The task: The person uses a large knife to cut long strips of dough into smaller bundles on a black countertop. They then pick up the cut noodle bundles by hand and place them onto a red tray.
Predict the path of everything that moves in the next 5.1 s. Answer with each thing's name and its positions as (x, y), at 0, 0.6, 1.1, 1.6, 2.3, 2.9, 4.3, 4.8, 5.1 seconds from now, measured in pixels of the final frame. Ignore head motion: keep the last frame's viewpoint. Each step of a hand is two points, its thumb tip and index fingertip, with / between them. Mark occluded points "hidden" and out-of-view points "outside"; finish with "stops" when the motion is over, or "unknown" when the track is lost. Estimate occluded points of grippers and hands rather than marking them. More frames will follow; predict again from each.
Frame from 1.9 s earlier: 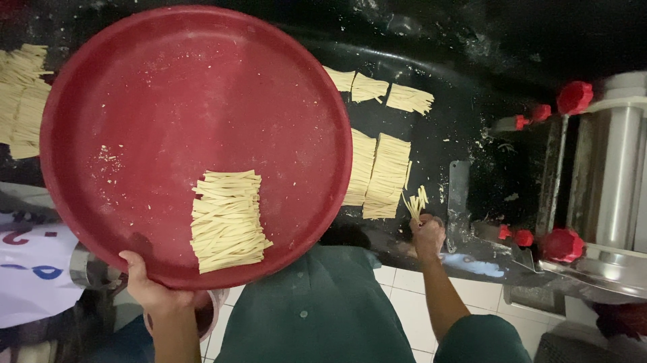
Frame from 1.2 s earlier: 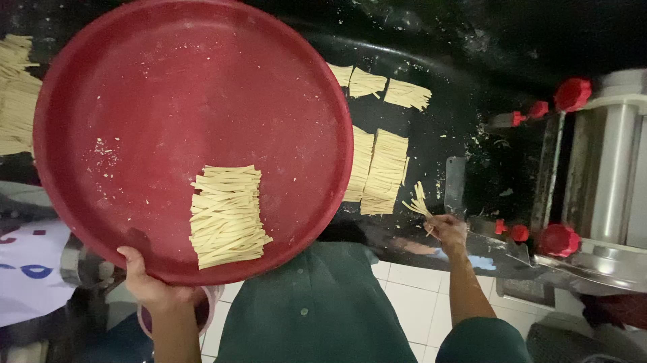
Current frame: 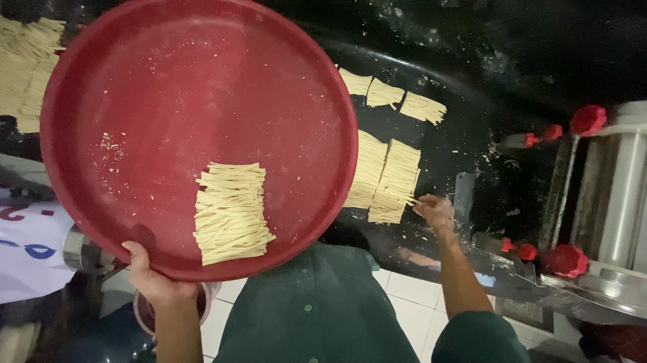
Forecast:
round red tray: (199, 138) (205, 138) (202, 139) (203, 139) (201, 139) (205, 136) stops
small bunch of loose noodle scraps: (418, 203) (421, 208) (433, 210) hidden hidden (428, 174) (442, 215) stops
right hand: (415, 206)/(418, 200) (414, 195)/(409, 190) (411, 201)/(409, 194) (405, 200)/(411, 197) (400, 198)/(403, 197) (421, 182)/(424, 180) (448, 210)/(446, 211) (438, 228)/(436, 227) (429, 211)/(437, 206)

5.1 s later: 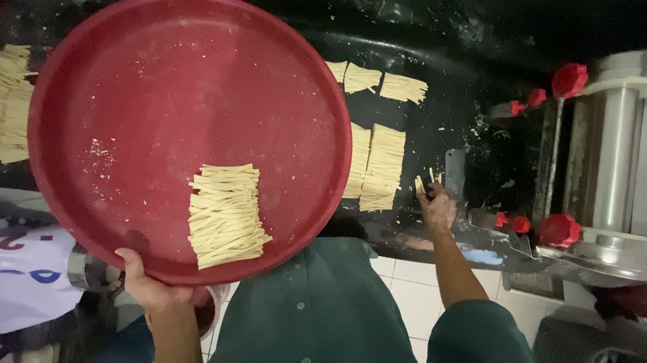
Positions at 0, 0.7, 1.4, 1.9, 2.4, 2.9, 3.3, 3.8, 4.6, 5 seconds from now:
round red tray: (190, 140) (181, 139) (187, 144) (182, 145) (187, 139) (183, 163) (186, 159) (186, 156) (181, 149) (190, 149)
wide pile of cut noodles: (226, 216) (217, 216) (218, 217) (219, 217) (221, 216) (229, 231) (233, 229) (234, 226) (229, 219) (230, 218)
short noodle bundle with ragged end: (403, 89) (404, 121) (405, 137) (409, 163) (411, 174) (427, 148) (426, 148) (429, 153) (451, 170) (447, 176)
left hand: (124, 247)/(131, 223) (118, 249)/(131, 223) (120, 252)/(137, 228) (123, 251)/(137, 223) (123, 250)/(137, 217) (137, 279)/(150, 251) (141, 279)/(151, 250) (144, 273)/(158, 241) (131, 262)/(145, 227) (132, 252)/(141, 225)
right hand: (422, 191)/(430, 186) (413, 145)/(420, 126) (415, 153)/(417, 151) (409, 178)/(422, 173) (411, 184)/(424, 185) (429, 152)/(441, 157) (427, 162)/(436, 160) (435, 161)/(451, 167) (459, 185)/(461, 180) (455, 179)/(461, 183)

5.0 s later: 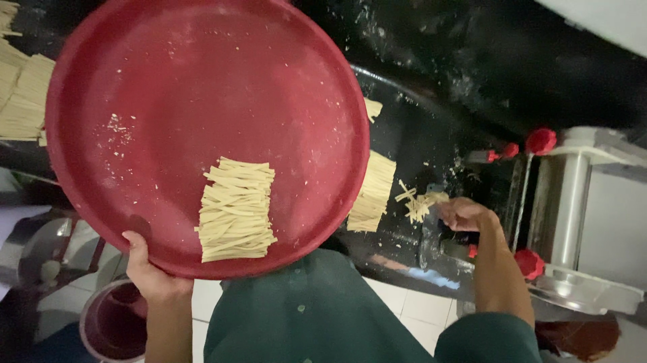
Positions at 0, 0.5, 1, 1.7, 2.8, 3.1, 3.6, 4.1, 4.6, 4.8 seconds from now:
round red tray: (207, 133) (267, 130) (299, 133) (278, 129) (154, 150) (170, 153) (180, 147) (185, 148) (190, 148) (192, 150)
wide pile of cut noodles: (236, 210) (271, 201) (287, 207) (277, 205) (202, 229) (211, 228) (215, 226) (216, 226) (218, 226) (222, 227)
short noodle bundle with ragged end: (435, 199) (424, 159) (304, 155) (292, 151) (194, 166) (206, 166) (214, 164) (218, 164) (222, 164) (224, 164)
long noodle bundle: (373, 192) hidden hidden hidden (369, 195) (367, 199) (366, 196) (364, 202) stops
left hand: (130, 231)/(139, 204) (169, 195)/(189, 188) (191, 192)/(208, 189) (167, 202)/(190, 195) (100, 286)/(104, 256) (112, 279)/(119, 248) (111, 269)/(115, 237) (109, 269)/(120, 241) (112, 265)/(118, 235) (113, 266)/(118, 238)
right hand: (438, 203)/(444, 207) (428, 173)/(441, 182) (310, 172)/(314, 168) (327, 155)/(326, 140) (372, 208)/(376, 157) (370, 213)/(377, 173) (371, 218)/(381, 174) (369, 216)/(375, 188) (375, 217)/(378, 183) (370, 219)/(376, 188)

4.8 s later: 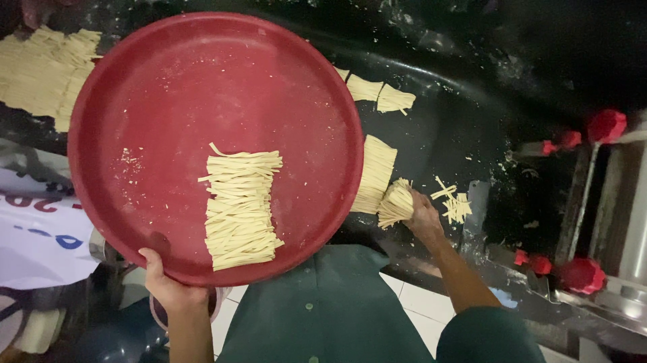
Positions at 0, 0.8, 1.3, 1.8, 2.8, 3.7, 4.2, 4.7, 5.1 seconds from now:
round red tray: (215, 149) (232, 149) (287, 146) (303, 161) (290, 152) (264, 154) (143, 184) (143, 201) (148, 209)
wide pile of cut noodles: (242, 220) (257, 213) (289, 218) (297, 232) (288, 225) (274, 225) (185, 238) (183, 248) (189, 253)
short noodle bundle with ragged end: (244, 162) (262, 160) (301, 158) (312, 178) (300, 168) (281, 171) (171, 188) (166, 205) (172, 212)
long noodle bundle: (396, 203) (424, 172) (281, 104) (305, 140) (298, 124) (275, 131) (156, 152) (147, 172) (152, 181)
left hand: (146, 249)/(153, 226) (168, 240)/(176, 219) (196, 222)/(215, 203) (209, 228)/(227, 209) (194, 230)/(212, 211) (182, 243)/(197, 226) (152, 273)/(118, 268) (156, 290)/(102, 306) (123, 308)/(138, 278)
right hand: (400, 219)/(406, 187) (427, 195)/(430, 164) (299, 145)/(288, 84) (313, 166)/(315, 128) (294, 109)/(306, 105) (269, 152)/(253, 93) (394, 232)/(409, 203) (399, 230)/(400, 227) (396, 228)/(396, 226)

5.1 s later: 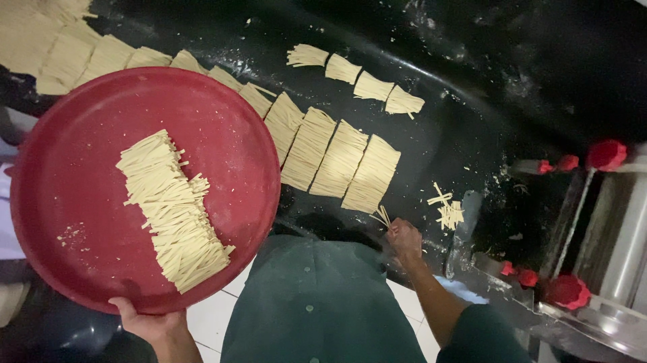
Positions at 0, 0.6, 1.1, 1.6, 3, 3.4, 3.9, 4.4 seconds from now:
round red tray: (146, 191) (149, 231) (149, 235) (158, 231) (158, 229) (158, 228) (159, 227) (153, 229)
wide pile of cut noodles: (186, 241) (187, 265) (187, 270) (192, 263) stops
short noodle bundle with ragged end: (171, 197) (168, 229) (169, 235) (175, 230) stops
long noodle bundle: (152, 161) (150, 206) (150, 210) (159, 204) stops
few loose noodle strands: (382, 217) (386, 210) (375, 192) hidden hidden hidden hidden hidden
short tapered noodle bundle: (403, 102) (403, 102) (403, 102) (406, 100) (372, 86) stops
half of a long noodle bundle: (379, 157) (379, 157) (379, 157) (379, 157) (365, 175) (365, 183) stops
left hand: (113, 295)/(129, 263) (138, 315)/(128, 304) (134, 318)/(139, 299) (138, 304)/(158, 304) (143, 306)/(147, 295) (146, 306)/(145, 299) (147, 305)/(151, 296) (132, 305)/(140, 294)
right hand: (391, 231)/(391, 228) (390, 209)/(392, 207) (375, 195)/(377, 190) (401, 132)/(412, 110) (362, 215)/(370, 163) (362, 207)/(371, 177) (363, 206)/(368, 176) (370, 205)/(373, 179)

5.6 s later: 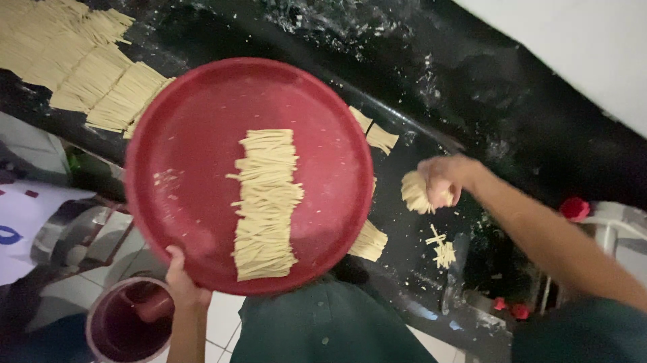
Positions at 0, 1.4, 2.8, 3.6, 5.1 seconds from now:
round red tray: (250, 176) (311, 187) (190, 167) (133, 234) (132, 233)
wide pile of cut noodles: (266, 237) (305, 253) (211, 236) (174, 271) (157, 275)
short noodle bundle with ragged end: (270, 193) (319, 202) (215, 184) (160, 232) (150, 237)
long noodle bundle: (269, 157) (326, 160) (214, 145) (145, 208) (141, 208)
half of a long noodle bundle: (419, 192) (338, 105) (215, 98) (128, 175) (132, 175)
half of a long noodle bundle: (368, 242) (368, 242) (368, 242) (355, 248) (379, 180)
left hand: (172, 245)/(185, 233) (205, 243)/(215, 228) (104, 262)/(126, 239) (102, 328)/(118, 304) (79, 304)/(95, 311)
right hand: (456, 205)/(447, 206) (345, 95)/(345, 101) (384, 191)/(385, 185) (362, 261)/(366, 245) (391, 197)/(392, 195)

